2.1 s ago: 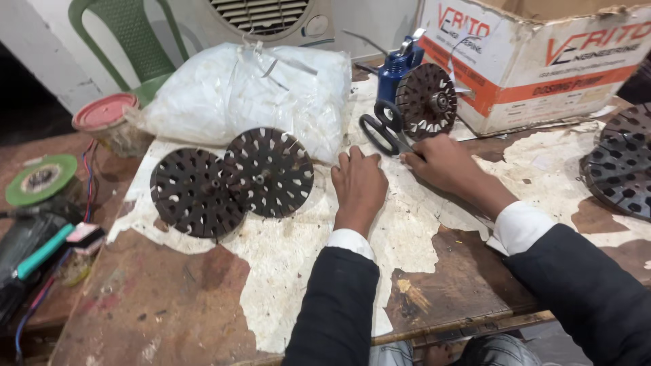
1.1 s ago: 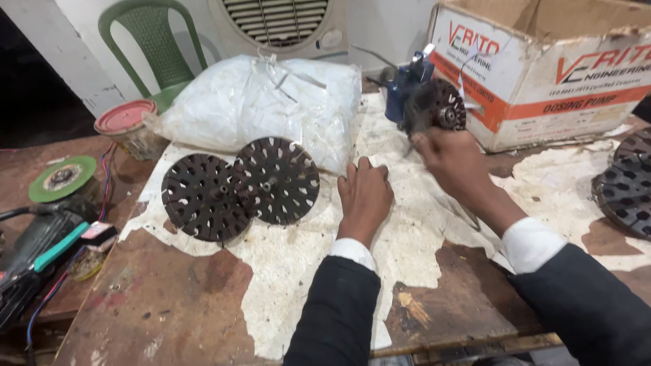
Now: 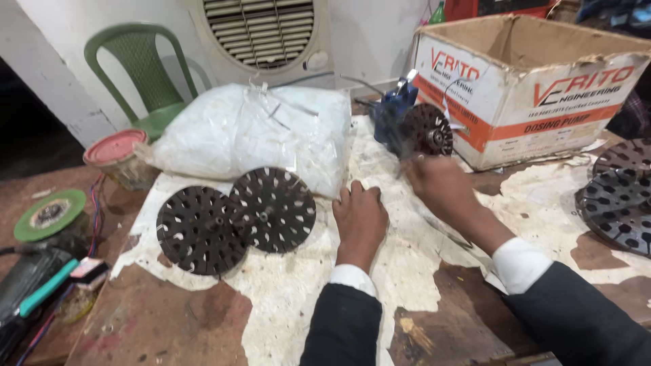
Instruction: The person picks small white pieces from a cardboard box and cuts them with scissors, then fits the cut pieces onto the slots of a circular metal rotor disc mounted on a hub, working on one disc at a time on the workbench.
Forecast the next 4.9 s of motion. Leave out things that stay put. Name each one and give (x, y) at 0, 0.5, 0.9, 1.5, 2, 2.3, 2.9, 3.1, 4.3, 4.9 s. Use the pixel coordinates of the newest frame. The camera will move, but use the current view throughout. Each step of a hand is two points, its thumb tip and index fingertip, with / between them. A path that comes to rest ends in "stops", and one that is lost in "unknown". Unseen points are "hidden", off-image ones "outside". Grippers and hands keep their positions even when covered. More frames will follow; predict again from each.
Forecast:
large black-handled scissors: (409, 153) (423, 135) (404, 179) (413, 179) (386, 173) (417, 197) stops
left hand: (377, 203)/(378, 196) (377, 205)/(377, 200) (377, 202)/(377, 193) (374, 202)/(373, 193) (371, 198)/(366, 182) (370, 194)/(360, 184) (368, 190)/(359, 181) (369, 193)/(360, 184) (375, 159)/(371, 158) (380, 164)/(378, 151)
right hand: (406, 165)/(416, 171) (415, 150)/(425, 164) (405, 185)/(420, 191) (405, 193)/(427, 191) (381, 195)/(380, 182) (379, 196)/(373, 180) (376, 197)/(371, 186) (378, 196)/(373, 183) (385, 172)/(381, 162) (390, 160)/(388, 155)

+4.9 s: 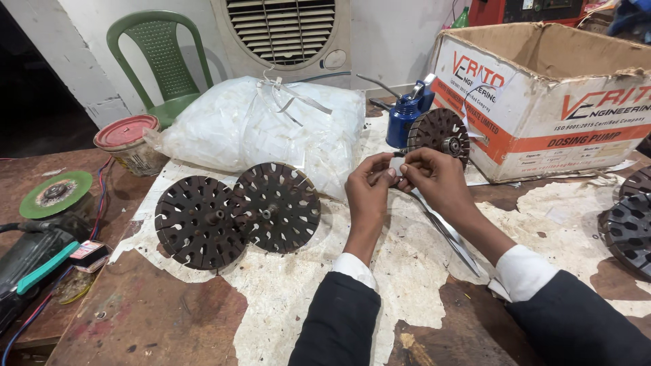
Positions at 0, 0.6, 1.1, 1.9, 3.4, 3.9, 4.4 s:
slotted rotor disc with white inserts: (439, 139) (439, 139) (439, 139) (439, 139) (414, 164) (415, 165) (408, 166)
left hand: (393, 170)/(391, 156) (392, 170)/(393, 167) (379, 170)/(380, 165) (391, 168)/(396, 166) (421, 175)/(397, 156) (414, 170)/(395, 143) (407, 167)/(391, 139)
right hand: (403, 167)/(402, 162) (405, 170)/(399, 165) (393, 181)/(384, 154) (405, 182)/(407, 174) (423, 172)/(412, 152) (418, 163)/(410, 156) (408, 155)/(403, 148)

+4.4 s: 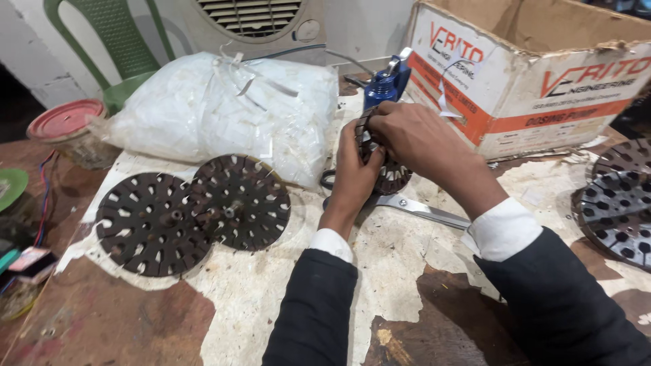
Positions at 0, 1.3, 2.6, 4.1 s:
left hand: (382, 150)/(366, 119) (392, 137)/(365, 127) (378, 133)/(365, 130) (379, 139)/(360, 146)
right hand: (383, 138)/(377, 130) (380, 178)/(361, 102) (384, 179)/(359, 107) (382, 175)/(359, 109)

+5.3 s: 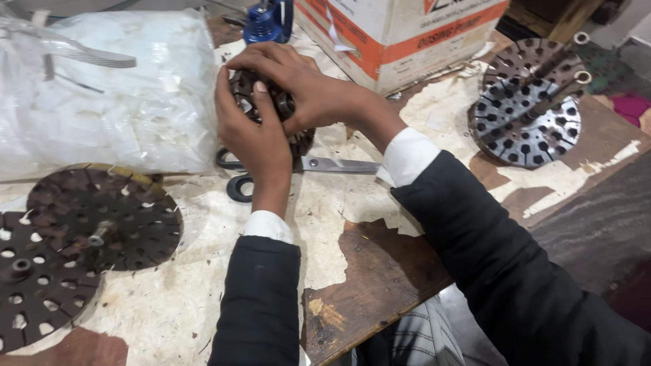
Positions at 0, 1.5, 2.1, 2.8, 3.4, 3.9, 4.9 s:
slotted rotor disc with white inserts: (273, 110) (274, 93) (284, 81) stops
left hand: (260, 86)/(228, 65) (249, 88)/(249, 68) outside outside outside outside (238, 38)/(226, 28)
right hand: (276, 134)/(229, 64) (264, 118)/(255, 58) outside (399, 27)/(399, 19) outside outside outside

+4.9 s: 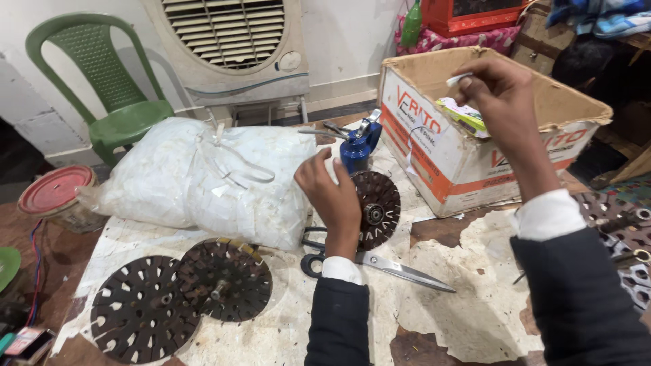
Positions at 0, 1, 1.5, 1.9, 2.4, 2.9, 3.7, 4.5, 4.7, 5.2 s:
small white insulation piece: (459, 78) (375, 169) (386, 180) (388, 176) (386, 174) (374, 184) (369, 193) (363, 192) (365, 195) (365, 186)
left hand: (340, 162)/(333, 153) (370, 166)/(365, 160) (380, 172)/(371, 175) (379, 178)/(382, 164) (376, 177)/(377, 165) (365, 189)/(365, 176) (363, 193)/(362, 184) (362, 192)/(359, 186) (359, 191)/(362, 188) (346, 176)/(352, 167)
right hand: (462, 80)/(455, 72) (376, 167)/(379, 161) (389, 176)/(382, 163) (385, 171)/(381, 144) (384, 176)/(380, 170) (378, 185)/(373, 175) (375, 189)/(371, 191) (372, 210)/(368, 198) (371, 208)/(371, 199) (373, 184)/(372, 175)

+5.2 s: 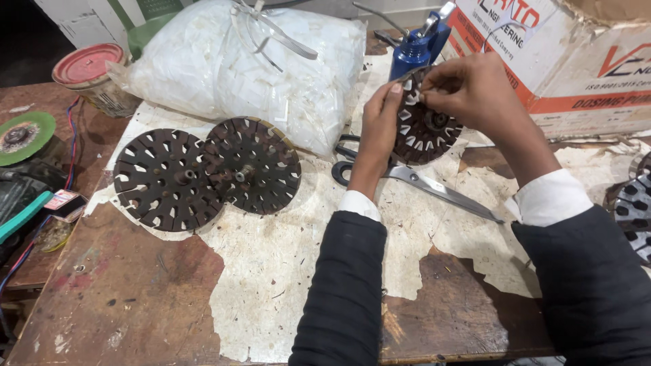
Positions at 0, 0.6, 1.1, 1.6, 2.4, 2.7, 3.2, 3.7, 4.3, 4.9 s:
left hand: (398, 84)/(407, 76) (389, 92)/(402, 90) (398, 84)/(407, 88) (410, 90)/(407, 92) (388, 81)/(408, 89) stops

